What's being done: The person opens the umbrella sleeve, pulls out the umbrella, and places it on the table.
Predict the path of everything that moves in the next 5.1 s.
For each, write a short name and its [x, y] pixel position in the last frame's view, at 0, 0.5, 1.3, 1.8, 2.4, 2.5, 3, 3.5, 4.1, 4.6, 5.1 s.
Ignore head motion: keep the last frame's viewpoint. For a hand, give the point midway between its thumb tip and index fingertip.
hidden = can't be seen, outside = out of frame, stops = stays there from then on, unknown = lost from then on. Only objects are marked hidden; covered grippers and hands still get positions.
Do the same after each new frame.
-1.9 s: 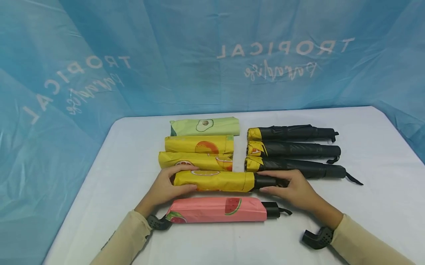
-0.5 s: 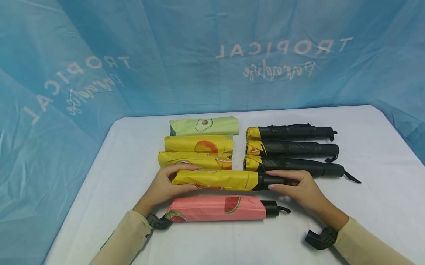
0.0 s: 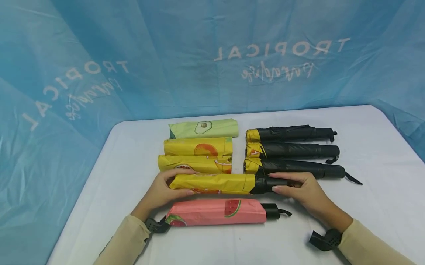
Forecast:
yellow orange-print umbrella sleeve: [213, 183] [209, 181] [209, 183] [211, 184] [212, 185] [212, 185] [211, 186] [209, 184] [206, 183] stops
black folded umbrella with green trim: [271, 184] [271, 182] [274, 184] [278, 184] [278, 185] [278, 185] [281, 186] [284, 185] [290, 185] [292, 186] [293, 185]
left hand: [189, 181] [185, 179] [183, 180] [184, 181] [183, 182] [183, 182] [183, 183] [181, 181] [176, 179] [172, 179] [172, 180]
right hand: [268, 181] [273, 179] [279, 180] [284, 181] [284, 180] [284, 180] [291, 182] [300, 182] [311, 183] [315, 183] [319, 182]

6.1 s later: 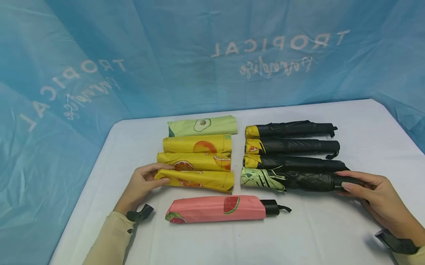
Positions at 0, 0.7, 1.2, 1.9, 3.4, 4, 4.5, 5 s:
black folded umbrella with pink trim: [270, 208] [270, 208] [270, 208] [270, 208] [271, 208] [272, 208] [278, 206] [283, 207]
left hand: [167, 174] [167, 178] [166, 176] [162, 173] [186, 205] [192, 205] [188, 200] [190, 206]
right hand: [333, 179] [329, 174] [326, 178] [342, 168] [256, 208] [254, 206] [256, 204] [261, 206]

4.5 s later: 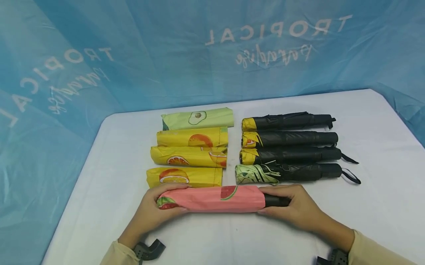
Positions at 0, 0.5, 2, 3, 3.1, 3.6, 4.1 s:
pink watermelon-print umbrella sleeve: [211, 199] [211, 204] [209, 204] [205, 205] [204, 205] [202, 205] [199, 204]
black folded umbrella with pink trim: [275, 200] [280, 201] [286, 200] [289, 204] [290, 204] [293, 203] [296, 203]
left hand: [184, 197] [186, 203] [181, 202] [176, 202] [175, 202] [171, 204] [168, 203]
right hand: [253, 199] [258, 201] [272, 199] [284, 201] [285, 201] [293, 200] [304, 198]

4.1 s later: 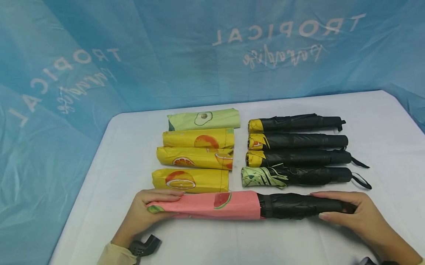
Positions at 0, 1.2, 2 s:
pink watermelon-print umbrella sleeve: [204, 205] [188, 202] [179, 198]
left hand: [174, 204] [161, 196] [153, 193]
right hand: [311, 202] [325, 197] [335, 195]

